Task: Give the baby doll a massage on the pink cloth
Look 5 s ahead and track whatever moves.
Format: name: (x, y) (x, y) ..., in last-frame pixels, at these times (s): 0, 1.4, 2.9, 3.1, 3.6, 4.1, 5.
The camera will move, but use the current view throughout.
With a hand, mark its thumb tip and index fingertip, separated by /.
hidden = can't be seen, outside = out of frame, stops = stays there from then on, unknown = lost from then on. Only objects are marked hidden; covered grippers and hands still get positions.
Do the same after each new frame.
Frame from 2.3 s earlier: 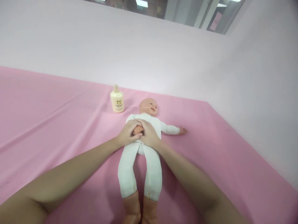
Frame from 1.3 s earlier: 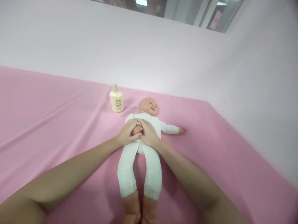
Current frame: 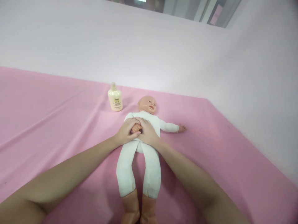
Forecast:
left hand: (141, 131)/(140, 126) (140, 132)/(141, 126) (139, 131)/(141, 126) (140, 132)/(141, 126) (139, 131)/(141, 126) (137, 130)/(141, 126) (134, 127)/(141, 126)

